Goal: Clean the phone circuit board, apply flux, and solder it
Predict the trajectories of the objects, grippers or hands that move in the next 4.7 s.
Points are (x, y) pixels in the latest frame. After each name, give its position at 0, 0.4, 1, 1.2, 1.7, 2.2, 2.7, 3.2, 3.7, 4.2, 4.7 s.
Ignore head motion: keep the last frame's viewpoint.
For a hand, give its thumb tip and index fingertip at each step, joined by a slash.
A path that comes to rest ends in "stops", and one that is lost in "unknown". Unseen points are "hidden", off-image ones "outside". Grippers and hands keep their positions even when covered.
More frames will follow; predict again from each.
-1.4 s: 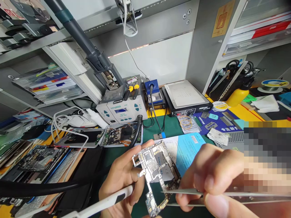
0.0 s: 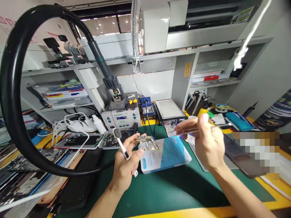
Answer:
phone circuit board: (147, 144) (160, 156) (164, 150) stops
white toothbrush: (125, 151) (134, 160) (135, 142) (136, 142) (139, 136) (140, 138) (132, 139) (140, 130) (150, 150) (147, 153) (147, 153)
metal tweezers: (196, 130) (183, 169) (177, 146) (178, 147) (193, 133) (177, 130) (178, 132) (179, 131) (179, 130) (176, 135) (176, 139)
left hand: (142, 149)/(141, 135) (161, 172)/(153, 142) (149, 147)/(145, 141) (149, 148)/(145, 141) (146, 145)/(147, 148) (143, 133)/(148, 135) (141, 143)/(143, 139) (144, 141)/(145, 139) (147, 153)/(148, 157) (142, 157)/(143, 162) (140, 160)/(141, 166)
right hand: (198, 113)/(178, 128) (165, 150)/(167, 161) (167, 145)/(167, 145) (169, 147)/(169, 145) (179, 125)/(176, 124) (172, 121)/(168, 125) (172, 133)/(173, 138) (173, 130)/(178, 140) (174, 129)/(174, 136) (169, 138)/(171, 145) (168, 144)/(169, 151)

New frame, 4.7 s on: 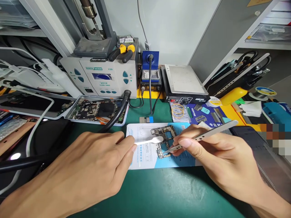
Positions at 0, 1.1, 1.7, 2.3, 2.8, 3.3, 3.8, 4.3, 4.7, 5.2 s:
phone circuit board: (165, 141) (165, 141) (165, 141) (165, 141) (164, 141) (169, 140) (180, 140) (165, 145) (169, 143) (167, 142)
white toothbrush: (136, 143) (137, 144) (136, 143) (136, 143) (134, 140) (137, 132) (117, 137) (120, 148) (124, 144) (125, 140)
metal tweezers: (201, 137) (200, 141) (203, 140) (200, 136) (182, 141) (186, 141) (224, 161) (209, 156) (206, 169) (200, 171)
left hand: (121, 154)/(124, 161) (120, 150)/(124, 162) (118, 152)/(123, 162) (121, 150)/(124, 161) (126, 146)/(124, 154) (130, 139)/(127, 148) (142, 152)/(147, 153) (150, 157)/(143, 162) (149, 155)/(145, 157) (145, 153)/(143, 155)
right hand: (180, 143)/(178, 155) (179, 146)/(175, 157) (181, 144)/(178, 155) (180, 150)/(173, 123) (175, 152)/(166, 130) (179, 154)/(170, 130) (203, 129)/(176, 151) (176, 168)/(175, 133) (179, 164)/(182, 129) (181, 163)/(183, 131)

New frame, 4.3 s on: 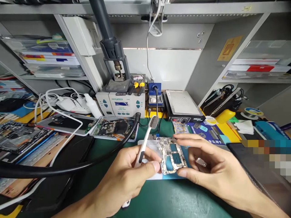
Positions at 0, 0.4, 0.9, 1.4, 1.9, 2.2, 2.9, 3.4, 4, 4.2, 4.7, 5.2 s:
phone circuit board: (171, 156) (173, 154) (172, 153) (171, 153) (174, 159) (171, 164) (161, 149) (160, 150) (167, 162) (169, 173) (165, 163) (163, 164)
white toothbrush: (141, 156) (143, 154) (142, 152) (142, 151) (146, 157) (150, 161) (137, 160) (136, 160) (143, 156) (146, 154) (130, 145) (129, 145)
metal tweezers: (200, 162) (199, 172) (196, 174) (196, 175) (201, 175) (202, 182) (200, 164) (198, 159) (198, 147) (195, 153) (192, 157) (193, 161)
left hand: (161, 161)/(156, 167) (160, 161)/(157, 164) (157, 161)/(155, 163) (156, 162)/(154, 162) (167, 167)/(159, 171) (169, 169)/(162, 180) (162, 160)/(160, 171) (163, 161)/(162, 174) (166, 168)/(158, 179) (161, 166)/(153, 173) (152, 149)/(154, 152) (153, 151)/(150, 153)
right hand: (179, 173)/(177, 146) (182, 171)/(181, 143) (184, 171)/(182, 145) (181, 172)/(180, 145) (181, 174)/(180, 152) (183, 177)/(175, 151) (173, 165)/(174, 175) (176, 167)/(182, 179) (183, 157)/(176, 157) (178, 165)/(175, 168) (174, 172)/(186, 181) (173, 183)/(183, 182)

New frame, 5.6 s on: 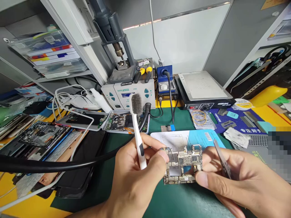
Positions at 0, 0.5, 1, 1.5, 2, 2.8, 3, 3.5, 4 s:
metal tweezers: (222, 160) (220, 159) (218, 158) (218, 159) (217, 159) (217, 160) (216, 160) (216, 161) (220, 155)
left hand: (171, 153)/(162, 154) (163, 149)/(159, 154) (163, 150)/(161, 156) (164, 151)/(161, 156) (162, 150)/(160, 156) (160, 151)/(155, 157) (160, 151)/(154, 156) (157, 151)/(151, 159) (171, 150)/(164, 144)
right hand: (197, 191)/(213, 189) (196, 188)/(209, 187) (193, 187)/(209, 188) (196, 189)/(211, 187) (196, 191)/(210, 188) (197, 191)/(211, 191) (197, 192)/(209, 189) (196, 195)/(209, 190) (197, 177)/(213, 187)

